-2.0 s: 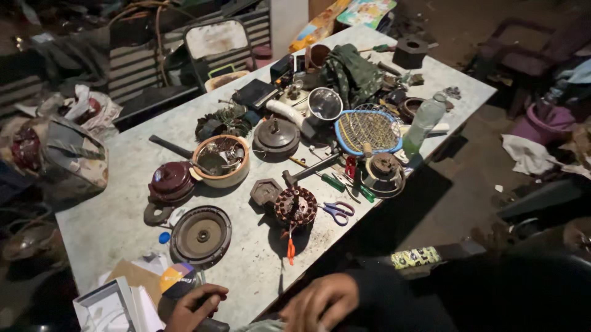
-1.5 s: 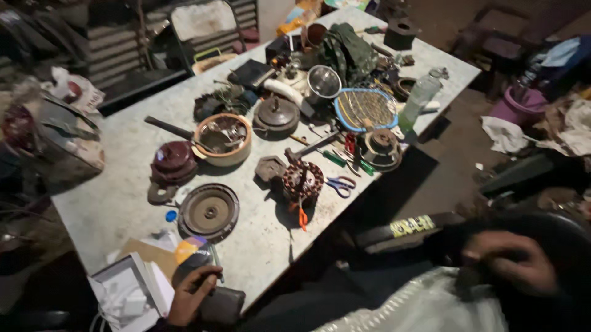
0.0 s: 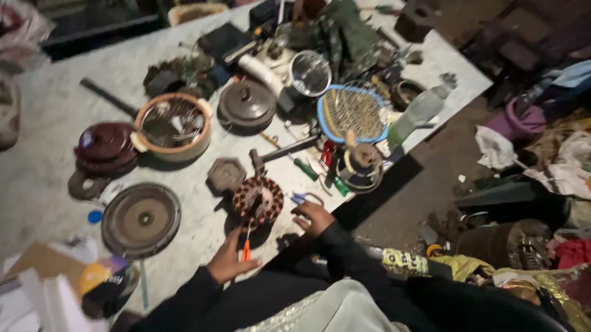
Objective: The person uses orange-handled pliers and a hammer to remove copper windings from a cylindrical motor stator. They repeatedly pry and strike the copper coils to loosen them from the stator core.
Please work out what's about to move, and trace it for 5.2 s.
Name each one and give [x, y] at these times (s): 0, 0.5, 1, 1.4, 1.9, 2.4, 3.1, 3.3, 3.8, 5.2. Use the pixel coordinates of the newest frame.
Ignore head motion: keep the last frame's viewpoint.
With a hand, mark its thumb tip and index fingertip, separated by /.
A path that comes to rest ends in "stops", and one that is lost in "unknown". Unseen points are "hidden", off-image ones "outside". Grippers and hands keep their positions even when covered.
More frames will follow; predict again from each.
orange-handled scissors: [247, 246] [247, 246] [249, 240] [248, 239] [243, 236] [244, 235] [239, 240] [251, 233] hidden [278, 258]
left hand: [258, 263]/[239, 226] [259, 260]/[244, 227] [260, 256]/[246, 229] [258, 251]/[242, 231] [252, 243]/[245, 220] [250, 234]/[243, 222] [216, 241]/[216, 238] [191, 223]/[192, 220] [194, 241]/[193, 231] [263, 265]/[249, 240]
right hand: [294, 220]/[294, 213] [287, 214]/[284, 205] [278, 221]/[275, 212] [269, 231]/[257, 215] [265, 224]/[252, 216] [264, 217]/[251, 212] [270, 220]/[252, 211] [269, 219]/[257, 215] [331, 220]/[328, 216] [288, 221]/[283, 209]

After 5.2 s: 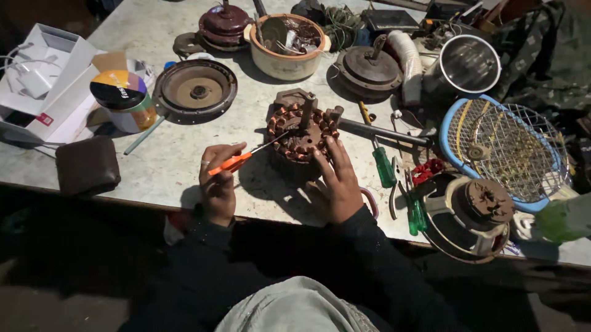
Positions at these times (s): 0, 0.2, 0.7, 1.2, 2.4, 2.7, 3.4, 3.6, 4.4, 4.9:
orange-handled scissors: [242, 159] [243, 159] [248, 158] [251, 155] [240, 157] [239, 152] [244, 147] [242, 146] [245, 150] [242, 145]
metal claw hammer: [377, 132] [377, 132] [377, 132] [377, 132] [377, 132] [373, 131] [381, 119] [397, 106] [343, 139] [314, 138]
left hand: [225, 172]/[243, 145] [227, 172]/[247, 144] [231, 157]/[255, 148] [225, 144]/[249, 151] [216, 141]/[243, 150] [224, 139]/[245, 149] [219, 135]/[249, 143] [218, 137]/[247, 138] [244, 141]/[252, 145] [247, 138]/[254, 143]
right hand: [310, 183]/[315, 151] [309, 185]/[316, 151] [308, 185]/[319, 150] [317, 178]/[318, 150] [372, 182]/[373, 162] [381, 142]/[378, 130] [389, 128]/[390, 121] [407, 129]/[416, 120] [344, 187]/[343, 143] [337, 182]/[326, 138]

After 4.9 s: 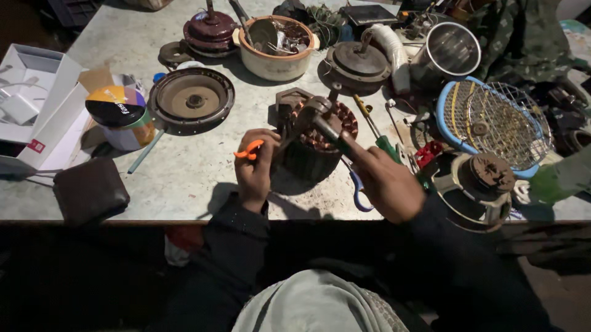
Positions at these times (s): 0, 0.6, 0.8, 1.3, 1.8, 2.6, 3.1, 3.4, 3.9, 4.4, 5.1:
orange-handled scissors: [262, 149] [268, 149] [268, 149] [268, 152] [270, 148] [268, 151] [264, 150] [264, 152] [273, 152] [248, 167] [251, 169]
metal claw hammer: [332, 134] [340, 135] [364, 120] [343, 126] [335, 137] [334, 138] [334, 132] [342, 140] [336, 136] [389, 149] [356, 155]
left hand: [268, 142]/[273, 146] [240, 138]/[271, 142] [247, 133]/[269, 141] [250, 133]/[269, 142] [253, 134]/[272, 146] [257, 132]/[274, 140] [268, 135]/[281, 143] [275, 138]/[285, 146] [275, 147]/[276, 135] [256, 162]/[254, 153] [262, 165]/[260, 161]
right hand: [361, 173]/[350, 131] [362, 176]/[356, 136] [375, 169]/[374, 126] [364, 163]/[357, 129] [356, 176]/[345, 136] [358, 175]/[343, 136] [365, 173]/[352, 133] [364, 168]/[361, 130] [353, 180]/[345, 139] [396, 177]/[398, 143] [367, 176]/[365, 152]

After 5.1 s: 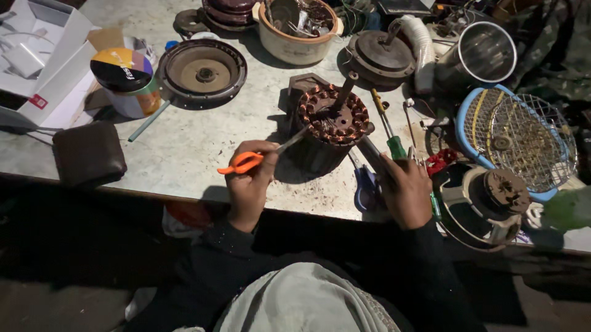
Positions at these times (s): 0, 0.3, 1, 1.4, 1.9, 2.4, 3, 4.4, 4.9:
orange-handled scissors: [260, 158] [264, 159] [268, 140] [269, 133] [270, 139] [278, 146] [277, 157] [284, 154] [292, 159]
metal claw hammer: [373, 157] [391, 171] [391, 171] [391, 171] [391, 171] [391, 171] [391, 171] hidden hidden
motor stator with copper windings: [331, 122] [331, 122] [331, 122] [331, 122] [331, 122] [326, 115] [315, 112] [330, 124] [328, 123]
left hand: [272, 156]/[271, 151] [247, 160]/[263, 151] [266, 141]/[274, 133] [276, 138]/[278, 127] [279, 150]/[279, 131] [285, 170]/[284, 136] [285, 155]/[285, 142] [256, 138]/[288, 149] [260, 148]/[291, 154]
right hand: [381, 182]/[384, 155] [363, 190]/[365, 160] [341, 196]/[337, 181] [342, 200]/[338, 180] [344, 197]/[343, 180] [346, 109]/[365, 69] [338, 120]/[344, 79] [351, 100]/[354, 81] [350, 100]/[354, 79]

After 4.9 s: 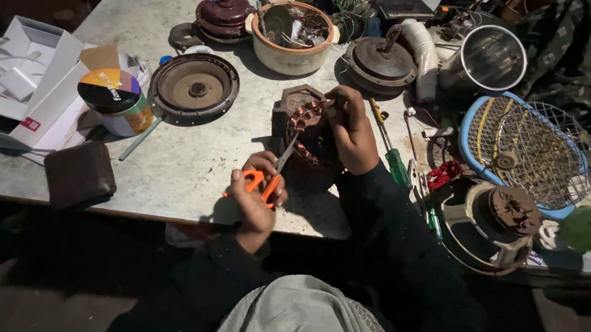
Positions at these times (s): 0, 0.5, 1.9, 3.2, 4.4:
orange-handled scissors: [270, 177] [265, 174] [266, 156] [266, 165] [271, 171]
left hand: [234, 168]/[270, 171] [274, 179]/[275, 169] [245, 141]/[270, 154] [235, 136]/[265, 153] [256, 182]/[263, 155]
right hand: [330, 114]/[333, 94] [333, 116]/[336, 91] [330, 113]/[337, 89] [329, 114]/[336, 88] [321, 123]/[326, 82]

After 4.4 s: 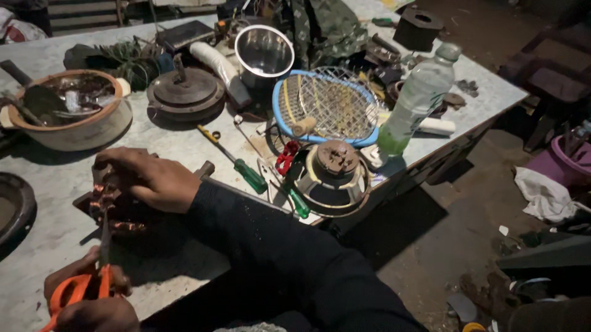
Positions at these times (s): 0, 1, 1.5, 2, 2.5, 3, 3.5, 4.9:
orange-handled scissors: [98, 272] [103, 274] [107, 280] [101, 277] [106, 279] [106, 262] [113, 264] [97, 257]
motor stator with copper windings: [124, 205] [124, 202] [133, 208] [131, 204] [139, 198] [147, 189] [145, 183] [138, 192]
left hand: [67, 302]/[89, 259] [83, 304]/[96, 258] outside/[128, 263] [22, 331]/[112, 268] [16, 331]/[104, 282] [88, 266]/[89, 262] [146, 280]/[114, 259] [79, 253]/[105, 236]
right hand: [134, 189]/[104, 152] [141, 189]/[109, 148] [148, 186]/[119, 159] [139, 181]/[116, 157] [150, 184]/[119, 156] [161, 187]/[120, 151] [155, 183]/[116, 149] [153, 178]/[123, 152]

